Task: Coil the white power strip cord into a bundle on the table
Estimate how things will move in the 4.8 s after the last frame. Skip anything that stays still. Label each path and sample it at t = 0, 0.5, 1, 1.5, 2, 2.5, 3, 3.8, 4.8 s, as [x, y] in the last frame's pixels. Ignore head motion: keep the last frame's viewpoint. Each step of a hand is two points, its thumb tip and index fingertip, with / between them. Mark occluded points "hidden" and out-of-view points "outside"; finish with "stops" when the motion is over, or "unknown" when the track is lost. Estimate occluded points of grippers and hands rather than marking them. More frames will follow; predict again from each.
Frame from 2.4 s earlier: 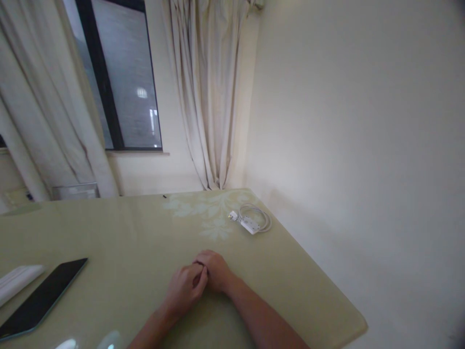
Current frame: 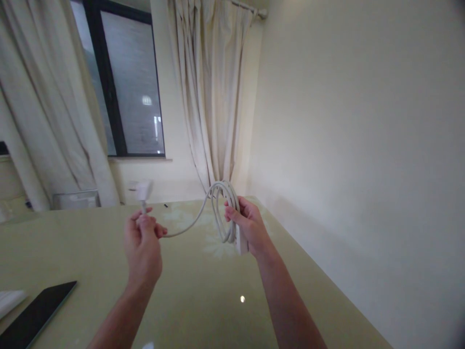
white power strip with cord: [238, 236] [211, 239] [202, 247] [208, 224] [241, 237] [214, 258] [229, 241] [236, 272] [219, 258]
left hand: [146, 215]/[149, 212] [183, 234]/[182, 227] [176, 228]/[179, 222] [190, 225]/[190, 222] [164, 219]/[170, 216] [212, 231]/[216, 223] [179, 215]/[182, 219] [200, 234]/[200, 224] [177, 215]/[183, 219]
right hand: [225, 207]/[225, 206] [209, 268]/[209, 257] [207, 257]/[210, 261] [214, 232]/[215, 236] [239, 197]/[232, 199] [208, 214]/[213, 216] [236, 196]/[236, 204] [205, 252]/[213, 258] [217, 212]/[220, 231]

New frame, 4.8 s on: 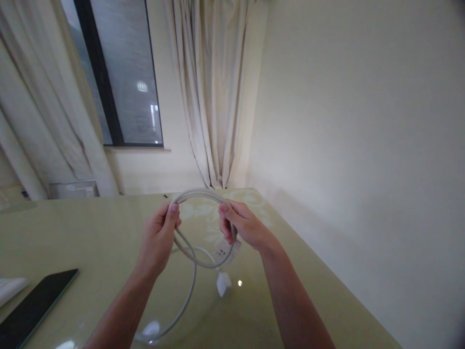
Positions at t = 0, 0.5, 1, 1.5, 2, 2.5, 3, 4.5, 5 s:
white power strip with cord: [225, 249] [230, 237] [204, 260] [208, 256] [199, 261] [207, 244] [239, 250] [271, 274] [255, 279]
left hand: [178, 205]/[184, 209] [199, 213]/[202, 223] [183, 212]/[188, 200] [190, 210]/[194, 221] [194, 214]/[197, 215] [229, 271]/[227, 258] [188, 212]/[189, 211] outside unknown
right hand: [220, 202]/[223, 221] [243, 186]/[236, 201] [214, 214]/[222, 218] [234, 190]/[237, 208] [229, 193]/[229, 209] [267, 177]/[255, 189] [303, 180]/[286, 188] [322, 155]/[316, 144] [264, 167]/[260, 158]

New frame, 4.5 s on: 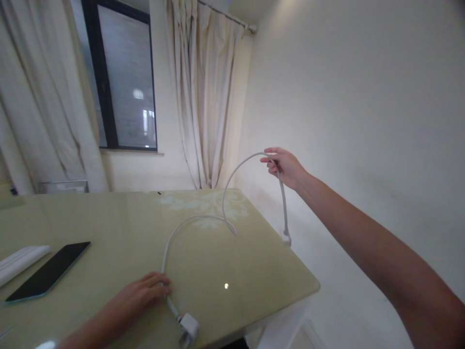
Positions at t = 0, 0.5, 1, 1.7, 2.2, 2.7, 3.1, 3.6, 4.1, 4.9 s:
white power strip with cord: [235, 231] [226, 240] [227, 237] [229, 205] [182, 213] [198, 228] [207, 211] [196, 217] [200, 207] [212, 215]
right hand: [268, 157]/[265, 151] [236, 165]/[234, 159] [200, 176]/[199, 181] [216, 172]/[218, 174] [200, 171]/[193, 170] [194, 190]/[192, 181] [208, 184]/[201, 179] [214, 197]/[211, 182] [217, 194]/[210, 179] [214, 195]/[204, 180]

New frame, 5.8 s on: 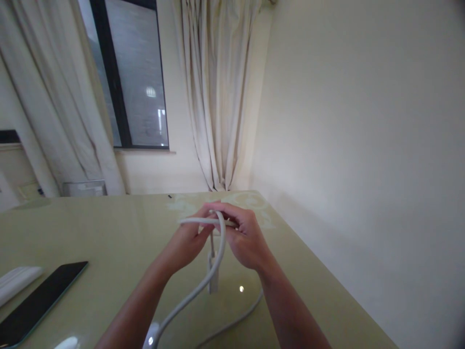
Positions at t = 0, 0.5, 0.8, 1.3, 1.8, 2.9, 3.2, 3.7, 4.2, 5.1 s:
white power strip with cord: [214, 271] [151, 287] [169, 237] [193, 264] [181, 260] [182, 269] [191, 257] [194, 265] [204, 274] [164, 256]
left hand: [219, 221]/[222, 216] [184, 212]/[179, 224] [149, 218]/[136, 217] [183, 204]/[187, 201] [203, 204]/[203, 211] [200, 205]/[193, 215] [192, 200]/[191, 207] [206, 218]/[212, 221] [199, 206]/[200, 200] [121, 218]/[114, 218]
right hand: [218, 224]/[205, 204] [278, 193]/[274, 193] [307, 182]/[316, 185] [239, 192]/[236, 189] [241, 188]/[238, 196] [224, 196]/[219, 201] [219, 205]/[219, 227] [232, 195]/[225, 218] [230, 195]/[225, 208] [304, 200]/[301, 208]

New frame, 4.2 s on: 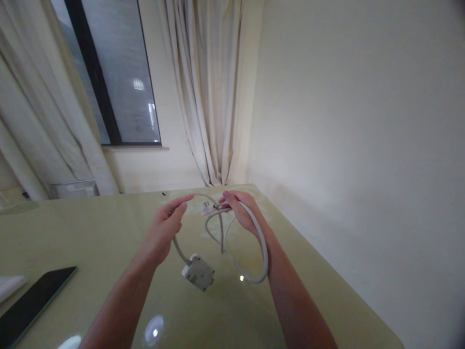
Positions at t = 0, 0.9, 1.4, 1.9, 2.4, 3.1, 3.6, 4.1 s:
white power strip with cord: [198, 272] [157, 256] [146, 251] [196, 244] [191, 276] [202, 279] [224, 263] [207, 244]
left hand: [191, 203]/[193, 196] [110, 219]/[101, 219] [94, 222]/[89, 223] [188, 203]/[183, 188] [200, 211]/[198, 188] [207, 222]/[205, 193] [185, 201]/[180, 209] [171, 199]/[178, 201]
right hand: [223, 190]/[219, 203] [300, 192]/[297, 200] [342, 195]/[336, 193] [247, 188]/[235, 176] [202, 214]/[208, 220] [199, 217]/[207, 226] [214, 199]/[219, 211] [214, 198]/[218, 201]

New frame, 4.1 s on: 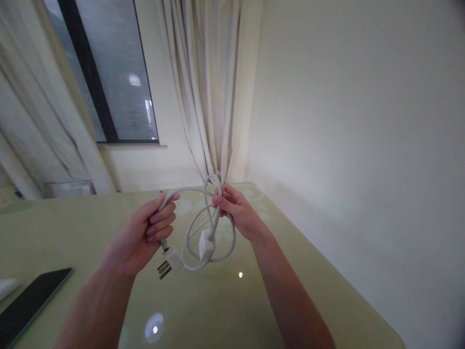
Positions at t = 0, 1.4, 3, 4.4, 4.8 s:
white power strip with cord: [207, 244] [194, 274] [197, 246] [308, 237] [269, 227]
left hand: [169, 198]/[176, 200] [220, 212]/[219, 219] [192, 203]/[198, 196] [150, 214]/[141, 209] [185, 204]/[189, 199]
right hand: [213, 198]/[217, 200] [222, 187]/[220, 185] [177, 256]/[189, 227] [292, 237]/[295, 230] [264, 209]/[257, 207]

